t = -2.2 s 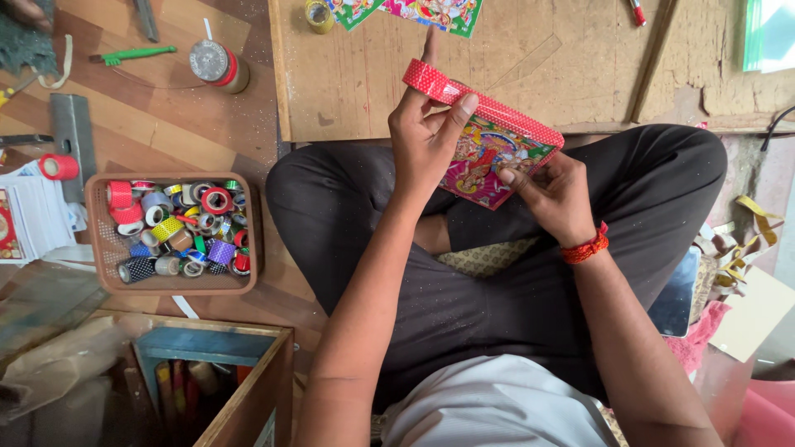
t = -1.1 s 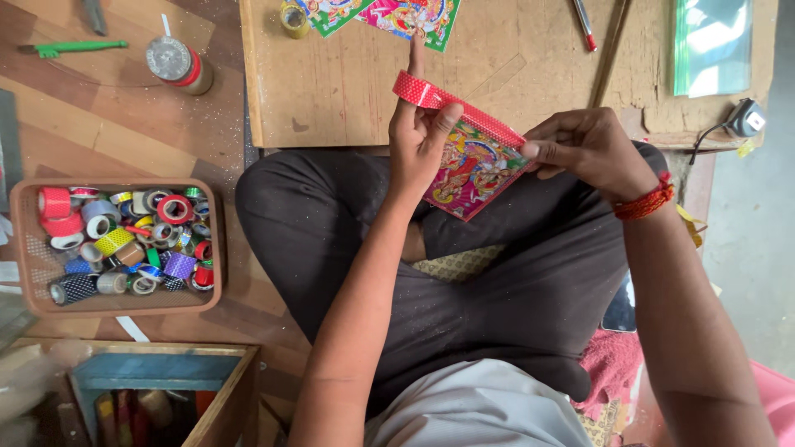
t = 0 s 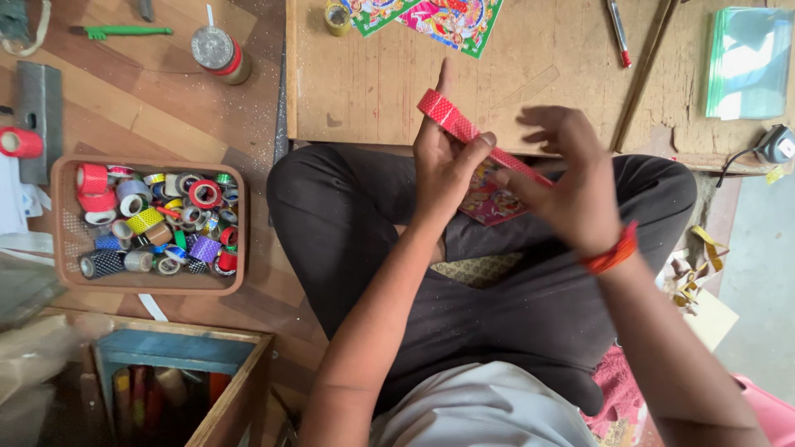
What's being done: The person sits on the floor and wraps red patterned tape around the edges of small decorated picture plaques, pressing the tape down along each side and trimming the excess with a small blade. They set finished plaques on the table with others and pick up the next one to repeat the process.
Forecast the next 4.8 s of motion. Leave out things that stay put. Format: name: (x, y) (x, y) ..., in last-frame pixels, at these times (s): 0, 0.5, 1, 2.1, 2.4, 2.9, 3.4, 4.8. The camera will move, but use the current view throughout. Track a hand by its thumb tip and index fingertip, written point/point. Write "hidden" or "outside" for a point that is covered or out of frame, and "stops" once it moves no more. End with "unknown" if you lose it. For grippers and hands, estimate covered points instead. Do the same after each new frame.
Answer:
red dotted tape roll: (439, 107) (435, 116) (426, 133) (421, 139) (422, 136) (420, 150) (467, 173) (437, 176)
pink picture plaque with red taped edges: (499, 180) (492, 190) (489, 194) (499, 203) (501, 202) (505, 191) (518, 204) (502, 221)
small thin blade: (523, 86) (523, 86) hidden hidden hidden (514, 112) hidden hidden
left hand: (493, 139)/(446, 69) (484, 136)/(440, 77) (475, 150)/(432, 100) (490, 176)/(422, 107) (489, 178)/(415, 99) (486, 164)/(405, 113) (519, 195)/(472, 127) (478, 210)/(449, 144)
right hand: (502, 180)/(522, 122) (538, 198)/(528, 156) (537, 125)/(529, 95) (493, 156)/(485, 156) (499, 141)/(508, 143) (532, 92)/(520, 80) (531, 202)/(530, 175) (531, 232)/(556, 216)

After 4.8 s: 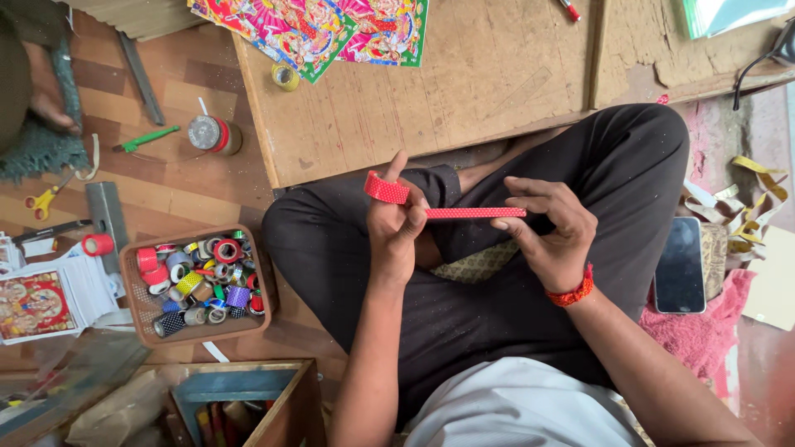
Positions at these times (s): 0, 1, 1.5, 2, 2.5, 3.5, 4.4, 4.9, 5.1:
red dotted tape roll: (386, 190) (327, 168) (291, 123) (299, 119) (298, 113) (289, 110) stops
pink picture plaque with red taped edges: (472, 214) (415, 178) outside outside stops
plain tan backing board: hidden hidden outside outside outside outside (417, 115) (431, 116) (432, 113)
clear cover sheet: hidden hidden hidden hidden hidden hidden outside outside (636, 18)
left hand: (419, 213)/(401, 155) (363, 156)/(324, 133) (322, 121)/(297, 144) (329, 123)/(299, 129) (272, 101)/(259, 101) (276, 107)/(262, 96) (387, 116)/(352, 82) (395, 140)/(380, 108) (369, 128)/(357, 105)
right hand: (492, 219)/(512, 197) (448, 214)/(446, 199) outside (459, 114)/(443, 81) outside (396, 10)/(388, 21) (564, 51)/(585, 17) (683, 29)/(700, 6) (622, 33)/(608, 21)

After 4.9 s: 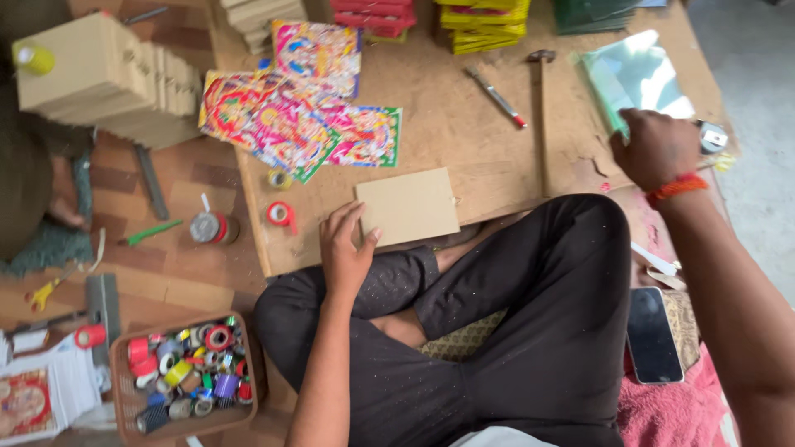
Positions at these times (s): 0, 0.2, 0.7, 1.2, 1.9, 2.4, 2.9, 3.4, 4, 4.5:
clear cover sheet: (640, 82) (565, 133) (404, 213) (408, 211) (417, 205) (416, 205) (533, 145) (542, 164) (410, 227) (411, 213)
red and blue deity picture print: (234, 104) (234, 104) (234, 104) (234, 104) (235, 103) (217, 89) (280, 102) (409, 218) (402, 220) (413, 213)
left hand: (376, 230)/(361, 204) (352, 222)/(341, 202) (385, 255)/(367, 226) (384, 247)/(373, 231) (253, 120)/(214, 125) (190, 96)/(176, 90) (252, 102)/(260, 91) (412, 185)/(419, 177) (385, 271)/(362, 233) (395, 257)/(375, 228)
right hand: (610, 133)/(619, 116) (557, 142)/(545, 133) (455, 245)/(448, 220) (457, 232)/(452, 217) (478, 215)/(477, 190) (478, 214)/(476, 193) (533, 187)/(546, 172) (555, 205)/(564, 182) (448, 261)/(447, 239) (455, 246)/(446, 224)

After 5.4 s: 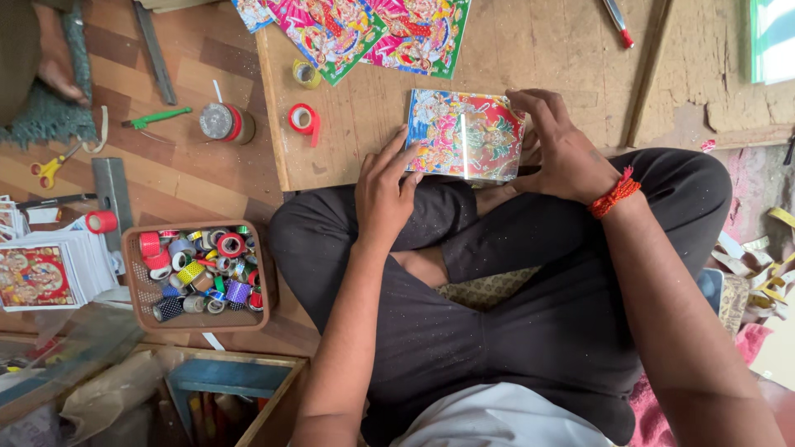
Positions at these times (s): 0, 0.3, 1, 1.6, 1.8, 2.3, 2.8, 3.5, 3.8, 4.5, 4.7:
red dotted tape roll: (302, 118) (302, 118) (302, 118) (302, 118) (302, 118) (302, 118) (302, 118) (302, 118) (416, 167) (485, 221) (494, 219)
left hand: (418, 178)/(416, 143) (413, 174)/(408, 143) (411, 174)/(410, 154) (413, 176)/(412, 153) (424, 181)/(411, 155) (425, 178)/(414, 154) (419, 158)/(409, 132) (346, 126)/(313, 104) (423, 177)/(415, 150) (410, 170)/(405, 172) (378, 141)/(370, 148)
right hand: (513, 189)/(512, 92) (503, 203)/(505, 125) (525, 160)/(518, 144) (529, 159)/(523, 151) (524, 162)/(519, 149) (529, 158)/(520, 147) (516, 144)/(514, 128) (522, 156)/(515, 126) (487, 200)/(491, 177) (483, 232)/(484, 217) (490, 229)/(493, 212)

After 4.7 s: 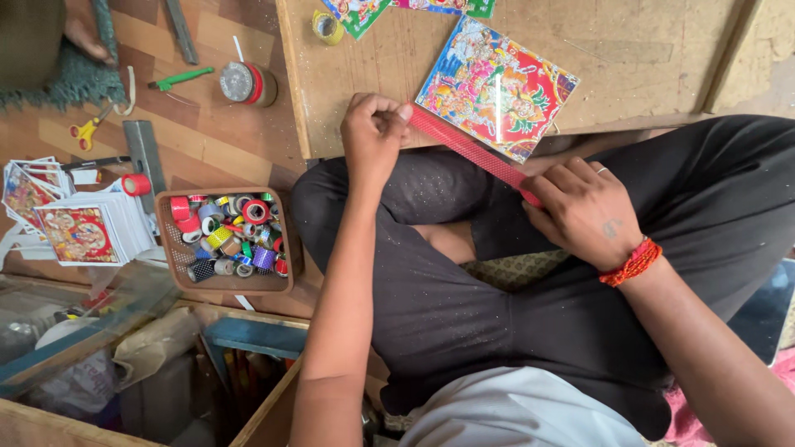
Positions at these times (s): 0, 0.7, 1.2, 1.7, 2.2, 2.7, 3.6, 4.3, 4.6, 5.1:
red dotted tape roll: (532, 195) (539, 185) (540, 183) (539, 184) (522, 174) hidden hidden hidden hidden hidden
plain tan backing board: (497, 87) (497, 87) (497, 87) (497, 87) (497, 87) (488, 95) (493, 91) (470, 106) (471, 108) (480, 105)
clear cover sheet: (497, 87) (497, 87) (497, 87) (497, 87) (497, 87) (488, 95) (493, 91) (470, 106) (471, 108) (480, 105)
red and blue deity picture print: (497, 87) (497, 87) (497, 87) (497, 87) (497, 87) (488, 95) (493, 91) (470, 106) (471, 108) (480, 105)
left hand: (406, 104)/(398, 112) (414, 99)/(404, 108) (416, 100)/(405, 109) (417, 100)/(405, 106) (417, 96)/(404, 105) (451, 117)/(396, 68) (426, 91)/(428, 73) (436, 136)/(413, 100) (447, 142)/(427, 97) (438, 132)/(423, 100)
right hand: (527, 205)/(531, 186) (536, 199)/(531, 174) (540, 198)/(526, 167) (540, 199)/(524, 167) (524, 172)/(526, 154) (533, 155)/(512, 123) (529, 152)/(512, 126) (504, 138)/(495, 119) (495, 153)/(494, 130) (514, 154)/(500, 130)

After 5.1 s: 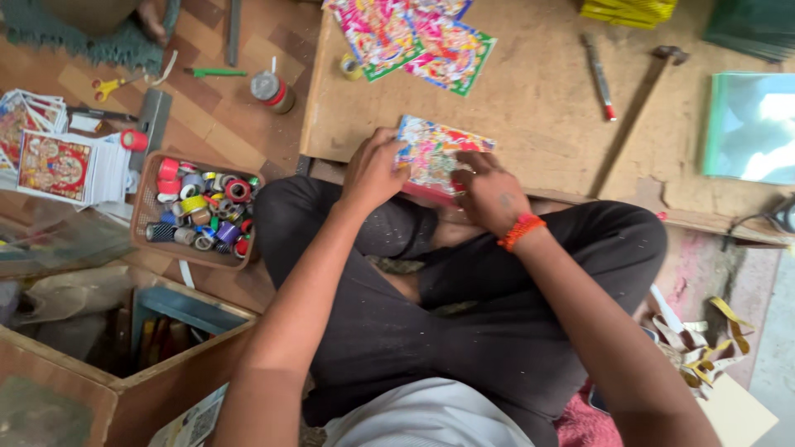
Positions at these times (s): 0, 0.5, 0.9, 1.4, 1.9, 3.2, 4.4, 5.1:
red dotted tape roll: hidden hidden hidden hidden (459, 215) (490, 216) (441, 190) (419, 193)
plain tan backing board: (443, 158) (441, 158) (442, 159) (441, 160) (434, 157) (445, 167) (484, 240) (486, 238)
clear cover sheet: (443, 158) (441, 158) (442, 159) (441, 160) (434, 157) (445, 167) (484, 240) (486, 238)
red and blue deity picture print: (443, 158) (441, 158) (442, 159) (441, 160) (434, 157) (445, 167) (484, 240) (486, 238)
left hand: (409, 170)/(403, 143) (406, 190)/(406, 147) (405, 192)/(407, 151) (401, 196)/(406, 152) (385, 181)/(405, 150) (376, 185)/(406, 154) (446, 209)/(437, 206) (470, 237)/(418, 160)
right hand: (460, 199)/(454, 179) (459, 202)/(456, 181) (468, 207)/(455, 184) (464, 207)/(459, 189) (455, 207)/(434, 149) (441, 184)/(446, 179) (497, 253)/(507, 244) (497, 257)/(503, 236)

